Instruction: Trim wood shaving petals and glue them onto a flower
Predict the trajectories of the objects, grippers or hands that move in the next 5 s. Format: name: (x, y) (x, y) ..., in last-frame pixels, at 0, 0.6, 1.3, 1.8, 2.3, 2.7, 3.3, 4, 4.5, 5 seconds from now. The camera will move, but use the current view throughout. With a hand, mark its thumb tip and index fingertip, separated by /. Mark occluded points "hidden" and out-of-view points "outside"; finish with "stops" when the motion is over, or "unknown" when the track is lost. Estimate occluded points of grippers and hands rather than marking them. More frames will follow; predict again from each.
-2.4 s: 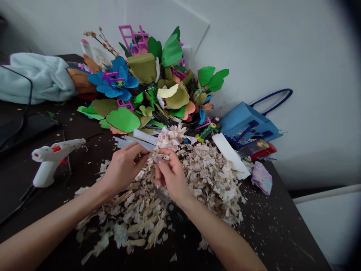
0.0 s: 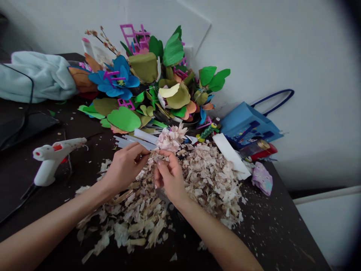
wood shaving flower on a stem: (171, 138) (161, 128) (158, 129) stops
left hand: (147, 154)/(147, 159) (144, 147)/(140, 150) (141, 141)/(140, 144) (141, 144)/(140, 145) (137, 144)/(136, 139) (148, 163)/(148, 161) (185, 207)/(183, 209) (178, 207)/(176, 215) (157, 172)/(150, 175) (155, 172)/(152, 171)
right hand: (157, 161)/(156, 155) (164, 173)/(161, 170) (177, 187)/(172, 188) (183, 191)/(177, 192) (191, 192)/(185, 191) (196, 195)/(191, 193) (193, 209)/(185, 216) (191, 211)/(181, 211) (203, 209)/(205, 217) (185, 231)/(190, 223)

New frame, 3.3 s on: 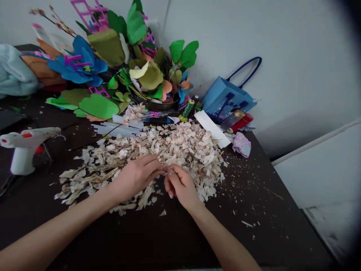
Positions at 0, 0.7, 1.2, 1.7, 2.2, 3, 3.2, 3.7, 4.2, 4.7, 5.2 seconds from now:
black-handled scissors: (162, 182) (162, 182) (162, 182) (163, 181) (167, 180) (204, 154) (205, 153) (207, 152) stops
left hand: (162, 167)/(162, 172) (156, 168)/(155, 176) (135, 146)/(129, 150) (134, 147)/(132, 148) (131, 143)/(131, 143) (152, 156)/(152, 154) (167, 160)/(166, 159) (165, 151)/(160, 155) (161, 145)/(157, 140) (164, 155)/(161, 158) (157, 146)/(152, 149)
right hand: (168, 167)/(164, 176) (167, 169)/(160, 173) (180, 169)/(183, 175) (172, 194)/(175, 187) (179, 190)/(179, 187) (206, 166)/(192, 165) (208, 166)/(193, 166) (208, 166)/(194, 166) (208, 166)/(193, 166) (208, 165)/(194, 166) (211, 166)/(197, 166)

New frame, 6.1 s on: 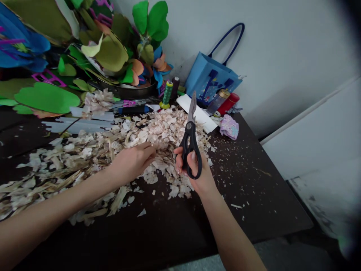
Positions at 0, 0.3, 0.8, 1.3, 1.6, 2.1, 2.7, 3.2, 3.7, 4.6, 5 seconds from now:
black-handled scissors: (190, 136) (190, 136) (173, 144) (172, 145) (192, 137) (171, 146) (172, 150) (169, 152) (169, 153) (173, 151) (173, 149)
pale wood shaving petal: (159, 147) (155, 150) (150, 174) (148, 173) (131, 151) (143, 173) (149, 166) (146, 170) (149, 168) (148, 171) (151, 168)
left hand: (152, 157)/(152, 159) (150, 158)/(150, 162) (133, 169)/(146, 171) (130, 166)/(142, 169) (118, 149)/(125, 152) (130, 168)/(139, 174) (143, 170)/(142, 167) (148, 175)/(146, 176) (151, 176)/(145, 174) (151, 173)/(147, 175) (149, 172)/(148, 172)
right hand: (189, 151)/(177, 155) (189, 150)/(177, 154) (158, 169)/(165, 165) (158, 167)/(164, 164) (172, 155)/(178, 154) (153, 171)/(161, 165) (152, 174)/(160, 166) (150, 176)/(157, 169) (151, 176)/(158, 169) (153, 172)/(159, 167) (154, 169)/(160, 165)

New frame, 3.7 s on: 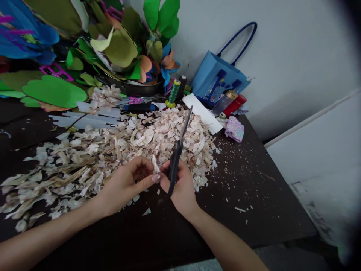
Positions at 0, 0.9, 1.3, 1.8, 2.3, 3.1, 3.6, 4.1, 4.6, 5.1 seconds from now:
left hand: (159, 176)/(151, 174) (158, 173)/(154, 174) (156, 172)/(155, 172) (158, 175)/(154, 173) (157, 176)/(154, 174) (158, 177)/(153, 178) (157, 174)/(153, 175) (157, 174)/(152, 169) (155, 168)/(149, 173) (151, 165)/(150, 167)
right hand: (158, 175)/(165, 169) (160, 172)/(165, 167) (161, 169)/(167, 165) (162, 168)/(166, 164) (162, 167)/(168, 164) (162, 167)/(167, 164) (161, 169)/(166, 165) (156, 175)/(162, 170) (158, 173)/(164, 168) (160, 170)/(164, 166)

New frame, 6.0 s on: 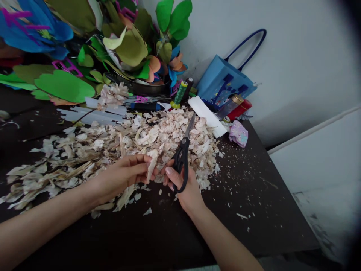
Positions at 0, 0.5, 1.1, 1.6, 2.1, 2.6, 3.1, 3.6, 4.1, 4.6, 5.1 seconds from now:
black-handled scissors: (183, 150) (181, 155) (176, 155) (181, 153) stops
pale wood shaving petal: (151, 164) (154, 167) (156, 168) (155, 172) (155, 170) (159, 172) (158, 172) (156, 169) (158, 171) (158, 181) (161, 175)
left hand: (156, 164)/(155, 168) (159, 171)/(151, 171) (162, 172)/(156, 162) (159, 169)/(154, 168) (158, 167)/(155, 162) (160, 170)/(156, 173) (160, 170)/(157, 171) (158, 169)/(156, 169) (158, 172)/(156, 169) (160, 169)/(158, 170) (158, 176)/(157, 176)
right hand: (165, 168)/(169, 167) (154, 183)/(167, 171) (156, 182)/(163, 174) (162, 176)/(167, 169) (161, 174)/(167, 168) (166, 168)/(170, 166) (160, 177)/(167, 167) (161, 172)/(168, 167) (163, 173)/(170, 166) stops

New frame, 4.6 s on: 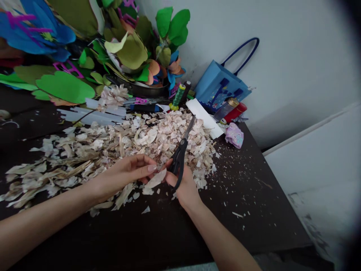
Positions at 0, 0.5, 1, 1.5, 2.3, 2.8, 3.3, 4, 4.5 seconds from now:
pale wood shaving petal: (156, 179) (159, 174) (156, 171) (155, 167) (149, 172) (153, 168) (158, 166) (154, 166) (154, 166)
left hand: (159, 168)/(157, 169) (156, 174)/(156, 175) (155, 165)/(153, 171) (157, 167)/(154, 167) (160, 174)/(156, 167) (158, 171)/(156, 169) (156, 169)/(155, 163) (154, 166)/(153, 159) (148, 161)/(149, 154)
right hand: (161, 173)/(168, 166) (161, 174)/(168, 165) (162, 172)/(168, 165) (165, 167)/(170, 164) (157, 177)/(164, 169) (161, 173)/(166, 168) (158, 175)/(164, 170) (160, 170)/(166, 168) (162, 168)/(171, 164)

